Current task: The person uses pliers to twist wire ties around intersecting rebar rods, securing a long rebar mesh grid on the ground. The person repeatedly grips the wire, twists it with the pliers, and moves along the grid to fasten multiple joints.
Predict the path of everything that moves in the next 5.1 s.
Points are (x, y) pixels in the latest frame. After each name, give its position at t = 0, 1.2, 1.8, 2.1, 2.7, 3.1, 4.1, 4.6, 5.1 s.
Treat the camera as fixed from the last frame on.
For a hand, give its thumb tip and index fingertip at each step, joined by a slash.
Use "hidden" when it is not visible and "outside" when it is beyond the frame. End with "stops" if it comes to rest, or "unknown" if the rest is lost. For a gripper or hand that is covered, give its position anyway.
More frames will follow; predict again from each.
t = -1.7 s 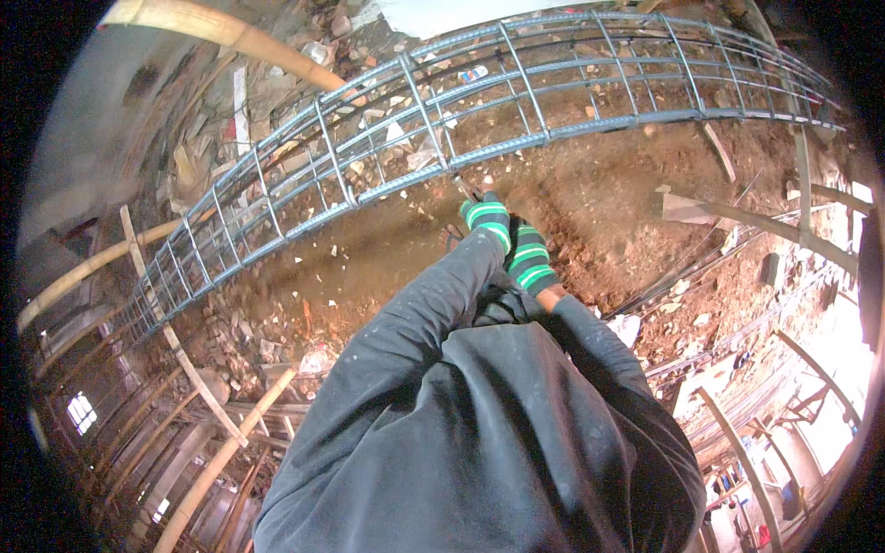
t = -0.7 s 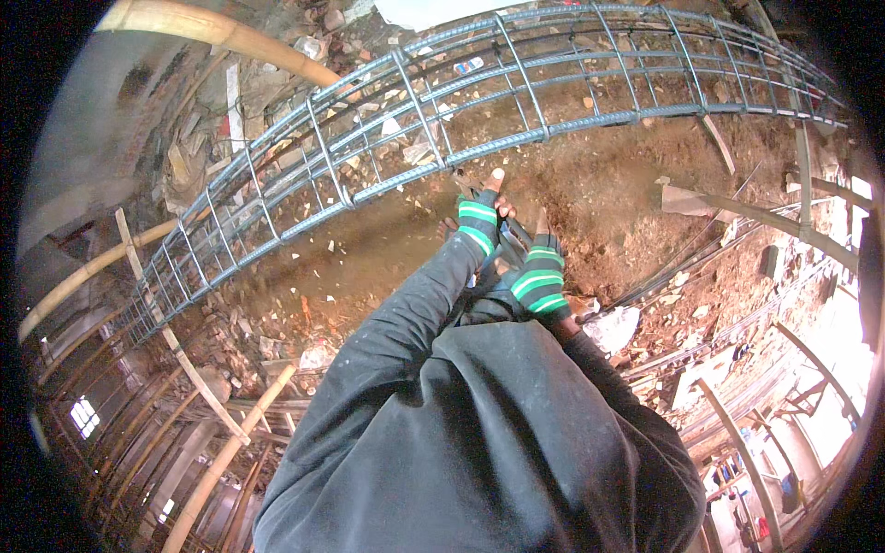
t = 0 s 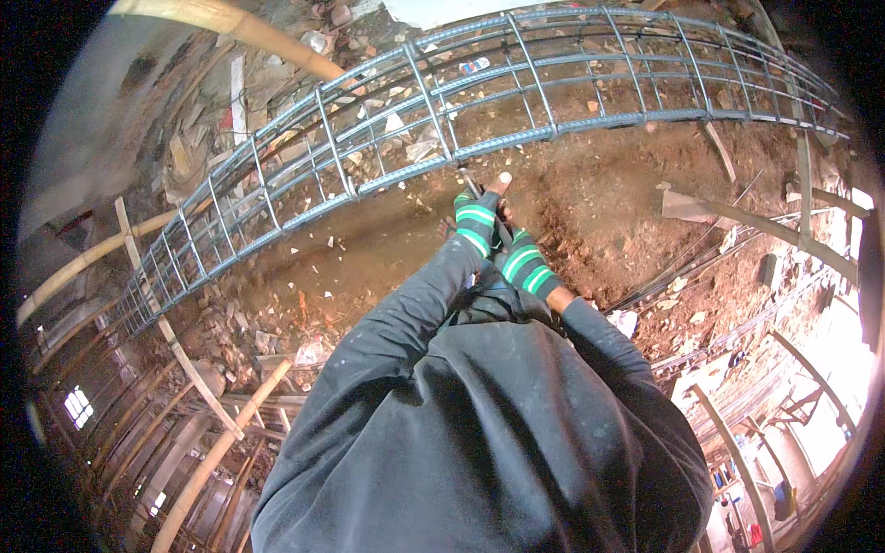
pliers with orange and black handles: (480, 198) (475, 190) (497, 209) (490, 208) (487, 208) (501, 214) (495, 209) stops
left hand: (499, 178)/(500, 197) (488, 182)/(486, 192) (480, 197)/(478, 188) (479, 185)/(474, 181) (480, 181)/(474, 179) (471, 183)/(468, 183) (469, 188)/(464, 187) stops
right hand: (491, 251)/(494, 228) (492, 259)/(486, 234) (500, 236)/(496, 233) (498, 234)/(500, 236) (497, 232)/(505, 242) (504, 236)/(504, 237) (502, 238)/(508, 230) (497, 238)/(506, 224) (493, 239)/(499, 234)

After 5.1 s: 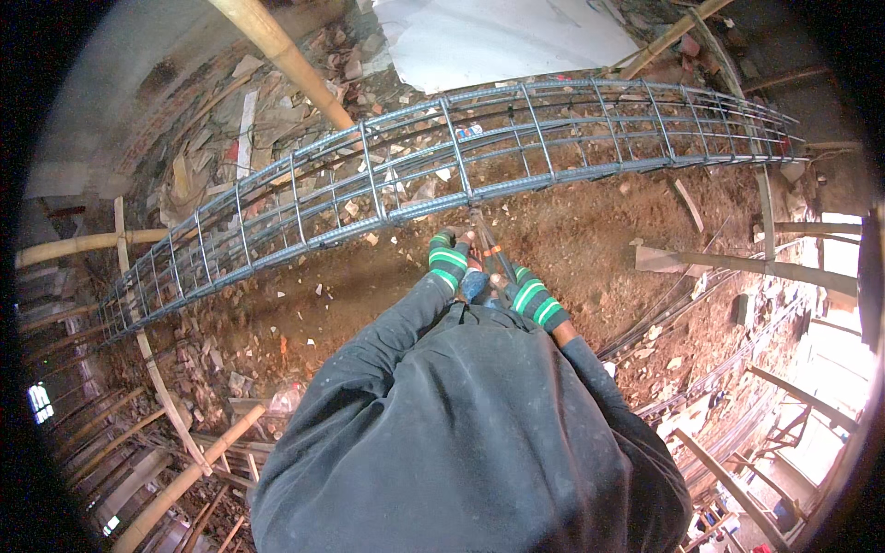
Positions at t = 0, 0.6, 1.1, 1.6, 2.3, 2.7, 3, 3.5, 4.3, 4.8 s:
pliers with orange and black handles: (495, 249) (498, 246) (494, 246) (493, 265) (580, 137) (571, 138) stops
thin tie wire: hidden hidden hidden hidden (407, 244) (386, 225) (402, 218) (418, 242) (404, 252) (417, 223)
left hand: (471, 235)/(467, 236) (473, 229)/(471, 230) (468, 235)/(465, 237) (409, 269)/(407, 270) (404, 253)/(408, 252) (369, 219)/(375, 213) (380, 202)/(388, 196) (377, 202)/(384, 194) (381, 224)/(386, 212) (414, 236)/(421, 226)
right hand: (493, 276)/(496, 274) (504, 267)/(509, 262) (500, 267)/(503, 267) (494, 284)/(498, 284) (569, 169)/(586, 171) (571, 164)/(597, 161) (471, 207)/(465, 220) (446, 273)/(449, 263) (418, 269)/(432, 280) (423, 216)/(411, 207)

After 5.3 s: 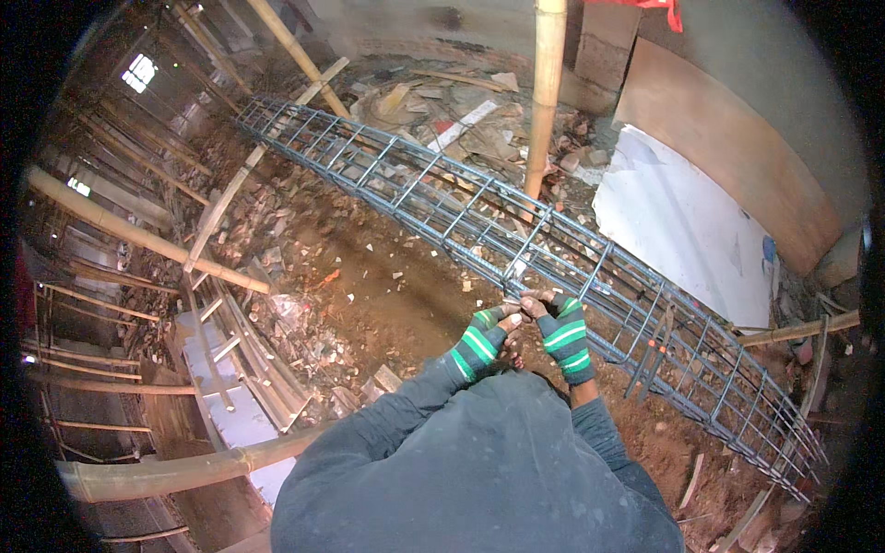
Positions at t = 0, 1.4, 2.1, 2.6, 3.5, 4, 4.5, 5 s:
thin tie wire: (521, 307) (538, 301) (534, 294) (512, 278) (534, 259) (530, 261) (531, 255) (539, 241)
left hand: (519, 317)/(529, 320) (534, 306)/(532, 322) (527, 298)/(533, 296) (483, 273)/(484, 271) (516, 268)/(518, 260) (520, 267)/(517, 269) (511, 264)/(527, 261) (543, 238)/(540, 237)
right hand: (528, 301)/(525, 296) (551, 298)/(544, 293) (549, 293)/(546, 289) (540, 278)/(542, 271) (546, 259)/(555, 263) (544, 256)/(545, 252) (540, 253)/(538, 249) (542, 263)/(539, 250)

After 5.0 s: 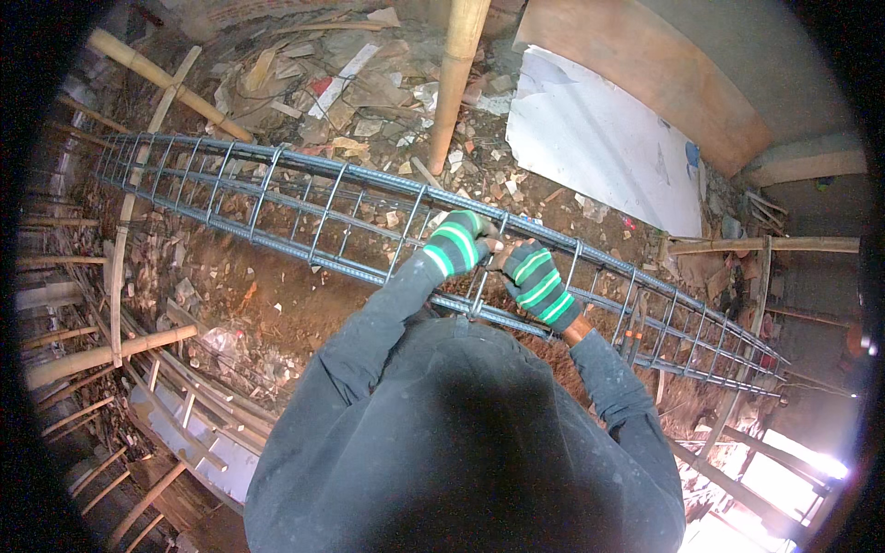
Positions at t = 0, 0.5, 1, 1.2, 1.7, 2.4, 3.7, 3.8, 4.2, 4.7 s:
pliers with orange and black handles: (633, 335) (633, 335) (633, 335) (633, 335) (638, 326) (637, 328) (454, 274) (453, 274) (449, 263) (448, 261)
thin tie wire: (495, 249) (500, 238) hidden hidden hidden hidden (433, 252) (432, 252) (436, 247) (438, 247)
left hand: (499, 246)/(492, 241) (516, 228)/(494, 226) (355, 190)/(354, 182) (321, 205)/(317, 195) (361, 220)/(349, 210) (420, 257)/(397, 240) (347, 218)/(338, 200) (351, 219)/(342, 201) (352, 217)/(345, 200) (352, 220)/(348, 203)
right hand: (504, 275)/(499, 263) (503, 265)/(496, 256) (490, 265)/(503, 262) (582, 276)/(605, 266) (617, 325)/(649, 318) (620, 334)/(640, 328) (470, 308)/(466, 293) (471, 308)/(467, 291) (471, 295)/(464, 276) (486, 294)/(464, 250)

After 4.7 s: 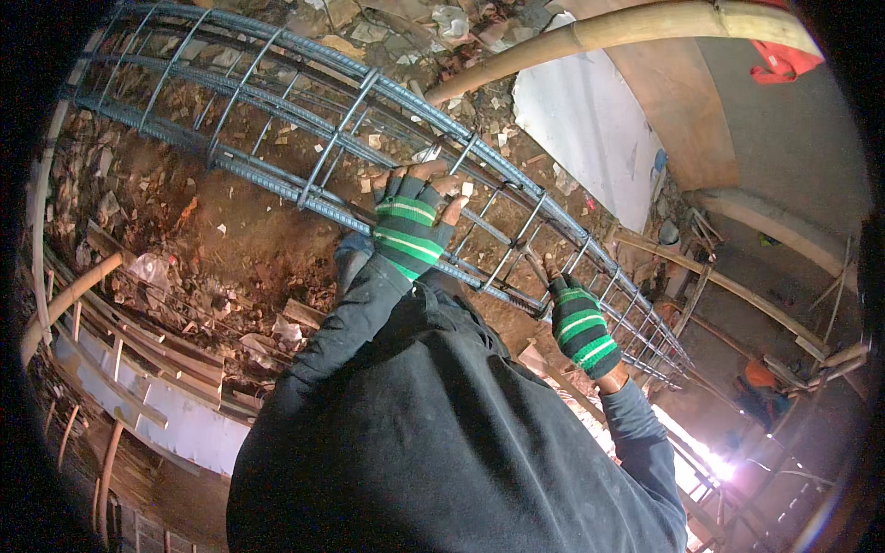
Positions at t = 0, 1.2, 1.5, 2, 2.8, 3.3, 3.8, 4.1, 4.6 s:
pliers with orange and black handles: (543, 274) (547, 278) (546, 285) (559, 283) (548, 298) (549, 296) (563, 286) (557, 290) (549, 306)
right hand: (562, 306)/(550, 261) (538, 296)/(543, 286) (543, 295)/(543, 301) (588, 317)/(596, 279) (557, 330)/(551, 329) (572, 329)/(546, 332) (572, 311)/(579, 292) (567, 322)/(564, 312) (557, 331)/(555, 320)

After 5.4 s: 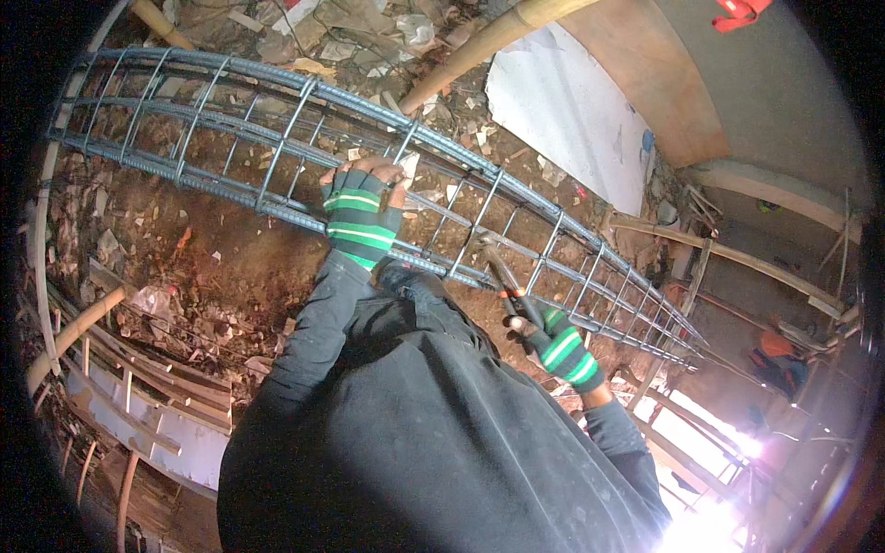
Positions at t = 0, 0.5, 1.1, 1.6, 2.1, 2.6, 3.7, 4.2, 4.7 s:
pliers with orange and black handles: (512, 290) (597, 287) (585, 289) (582, 286) (581, 296) (582, 290) (583, 290) (588, 276) (594, 269)
right hand: (521, 325)/(519, 312) (618, 311)/(622, 300) (612, 304)/(613, 290) (604, 299)/(614, 286) (589, 332)/(591, 327) (600, 315)/(606, 296) (596, 330)/(605, 304) (620, 275)/(619, 257) (617, 280)/(613, 270)

